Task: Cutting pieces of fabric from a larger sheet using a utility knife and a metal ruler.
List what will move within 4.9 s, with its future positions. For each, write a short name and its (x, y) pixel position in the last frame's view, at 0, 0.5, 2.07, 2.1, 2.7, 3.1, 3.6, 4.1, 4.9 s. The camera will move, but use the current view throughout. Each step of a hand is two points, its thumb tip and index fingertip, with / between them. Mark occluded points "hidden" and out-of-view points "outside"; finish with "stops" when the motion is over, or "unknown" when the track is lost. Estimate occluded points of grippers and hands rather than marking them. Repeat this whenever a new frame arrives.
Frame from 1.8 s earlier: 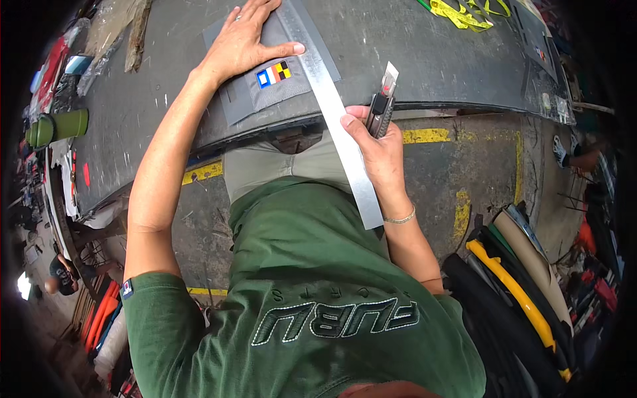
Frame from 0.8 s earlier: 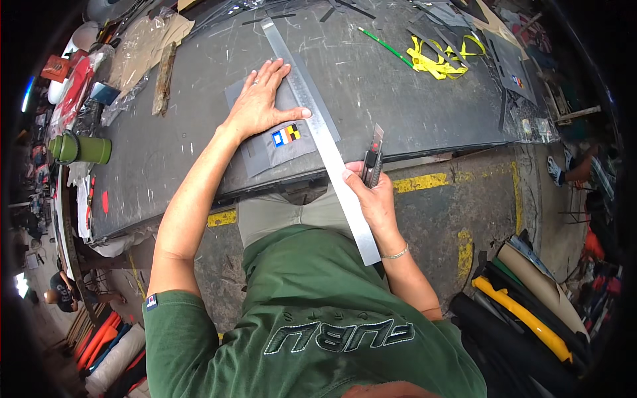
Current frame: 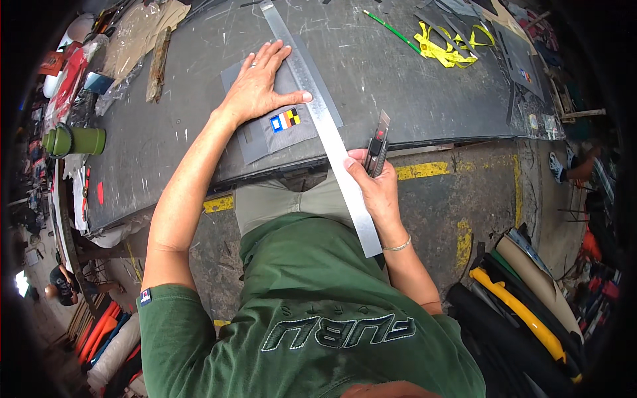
long metal ruler: (322, 119) (323, 120) (329, 131) stops
black utility knife: (378, 148) (378, 147) (383, 150) (383, 150) (386, 151) (384, 149) (383, 149) (393, 154) (319, 65)
left hand: (309, 102)/(289, 47) (309, 98)/(289, 48) (317, 118)/(294, 53) (317, 118)/(294, 53) (311, 114)/(292, 54) (306, 114)/(288, 53) (308, 114)/(289, 54) (309, 110)/(289, 54) (319, 111)/(298, 53)
right hand: (349, 161)/(350, 156) (349, 159)/(351, 157) (348, 164)/(352, 159) (348, 164)/(352, 159) (351, 164)/(354, 160) (347, 164)/(352, 159) (349, 164)/(352, 160) (377, 159)/(390, 142) (331, 82)/(325, 54)

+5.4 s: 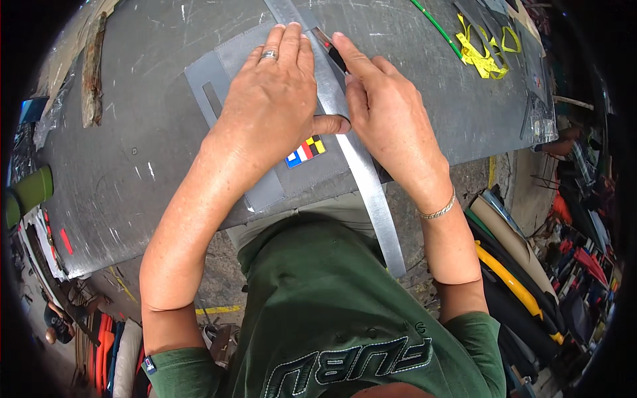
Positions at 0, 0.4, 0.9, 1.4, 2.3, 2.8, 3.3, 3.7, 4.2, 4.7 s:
black utility knife: (336, 56) (337, 57) (344, 66) (372, 120) (452, 155) (419, 89) (357, 90) (357, 96) (358, 97) (358, 105)
left hand: (335, 120)/(305, 35) (337, 122)/(306, 34) (342, 124)/(313, 38) (345, 114)/(306, 30) (334, 116)/(296, 35) (335, 115)/(296, 30) (338, 115)/(309, 47) (337, 122)/(293, 32) (333, 118)/(290, 28) (336, 125)/(301, 37)
right hand: (358, 82)/(344, 41) (360, 82)/(344, 42) (363, 82)/(344, 47) (394, 146)/(378, 100) (464, 184)/(470, 151) (437, 6)/(413, 3) outside/(331, 33) outside/(333, 42) outside/(337, 40) outside/(320, 24)

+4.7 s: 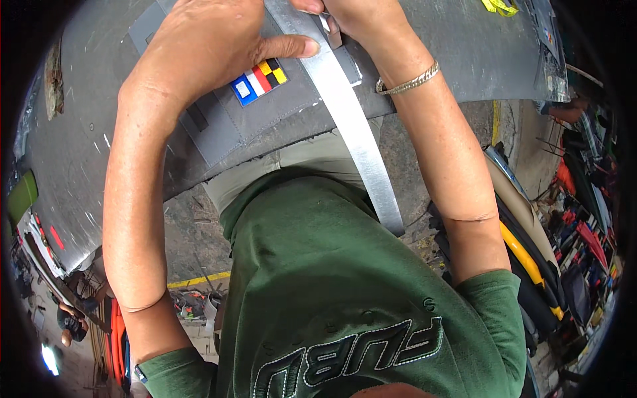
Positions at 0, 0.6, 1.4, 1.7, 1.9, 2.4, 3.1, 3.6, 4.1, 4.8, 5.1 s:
long metal ruler: (328, 78) (327, 77) (324, 48) (323, 51) (317, 44) outside (331, 9) (266, 60) (239, 62) (259, 74) (255, 74)
black utility knife: (329, 24) (317, 14) (550, 30) (467, 132) (441, 128) (423, 168) (411, 156) (372, 165) (335, 186) (352, 168) (368, 156)
gray fabric piece with flag patch: (246, 58) (246, 58) (246, 58) (246, 58) (235, 49) (224, 34) (298, 8) stops
left hand: (304, 51)/outside (299, 45)/outside (322, 47)/outside (320, 48)/outside (297, 37)/outside (209, 61)/(165, 55) (220, 54)/(171, 12) unknown

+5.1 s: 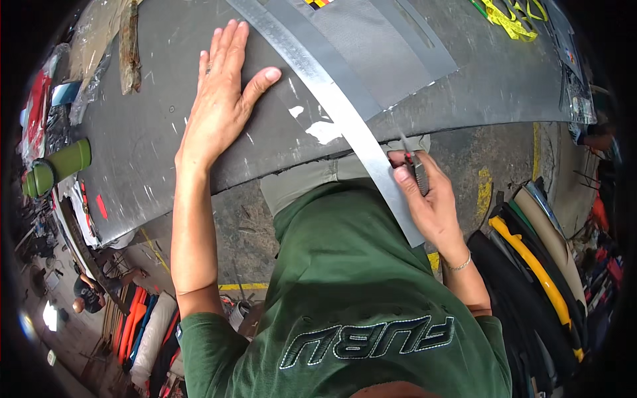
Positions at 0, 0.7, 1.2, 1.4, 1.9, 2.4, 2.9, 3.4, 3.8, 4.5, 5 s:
long metal ruler: (324, 92) (318, 97) (330, 97) (328, 95) (331, 94) (332, 95) (334, 100) stops
black utility knife: (415, 169) (374, 205) (412, 167) (416, 155) (419, 159) (418, 151) (415, 147) (418, 147) (420, 147) stops
left hand: (282, 77)/(248, 26) (271, 67)/(255, 26) (285, 61)/(266, 28) (303, 65)/(264, 25) (306, 64)/(270, 24) (311, 71)/(267, 29) (318, 79)/(268, 26) (321, 84)/(266, 26) unknown
right hand: (399, 169)/(399, 156) (386, 207)/(386, 169) (397, 175)/(396, 163) (395, 169)/(392, 156) (397, 174)/(393, 166) (388, 162)/(384, 157) stops

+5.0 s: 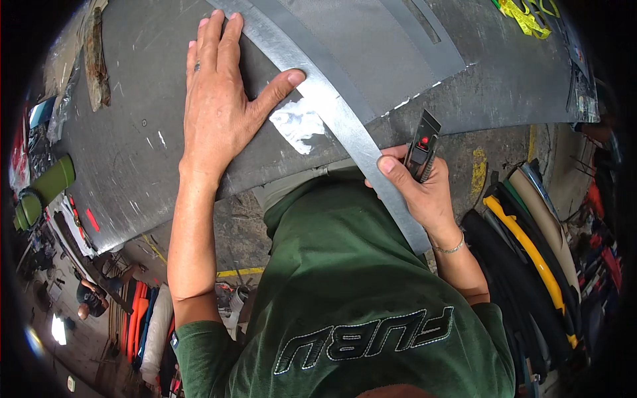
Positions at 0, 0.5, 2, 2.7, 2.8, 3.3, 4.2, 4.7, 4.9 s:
long metal ruler: (326, 101) (320, 94) (318, 90) (322, 92) (321, 95) (322, 96) (323, 97) (332, 103) (332, 102)
black utility knife: (422, 149) (423, 153) (424, 158) (421, 147) (418, 140) (414, 138) (413, 138) (447, 133) (369, 64)
right hand: (383, 161)/(378, 158) (386, 161)/(382, 159) (385, 163)/(382, 165) (384, 157)/(381, 158) (383, 153)/(378, 153) (380, 151)/(375, 148) (380, 152)/(373, 149) (440, 152)/(460, 112) (402, 97)/(397, 38)

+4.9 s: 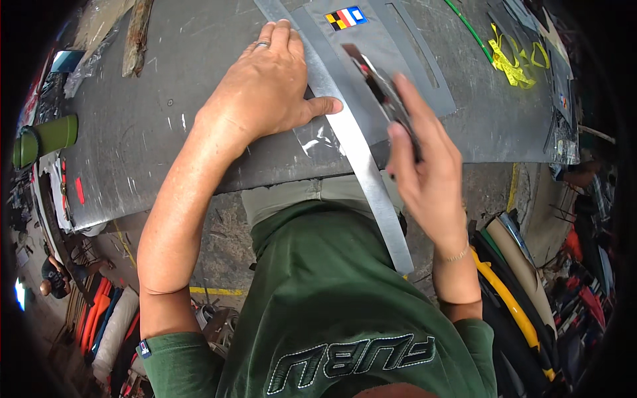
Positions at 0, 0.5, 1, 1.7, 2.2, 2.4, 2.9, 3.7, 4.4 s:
black utility knife: (383, 97) (330, 53) (332, 55) (331, 60) (364, 111) (377, 129) (389, 154) (518, 132) (348, 89)
left hand: (337, 106)/(292, 30) (337, 105)/(294, 33) (340, 105)/(295, 32) (321, 97)/(284, 30) (333, 93)/(286, 34) (334, 103)/(291, 36) stops
right hand: (404, 127)/(408, 79) (359, 81)/(340, 39) (357, 85)/(342, 44) (359, 82)/(334, 44) (391, 137)/(370, 94) (405, 162)/(383, 114) (414, 185)/(397, 140) (522, 132)/(530, 113) outside/(313, 2)

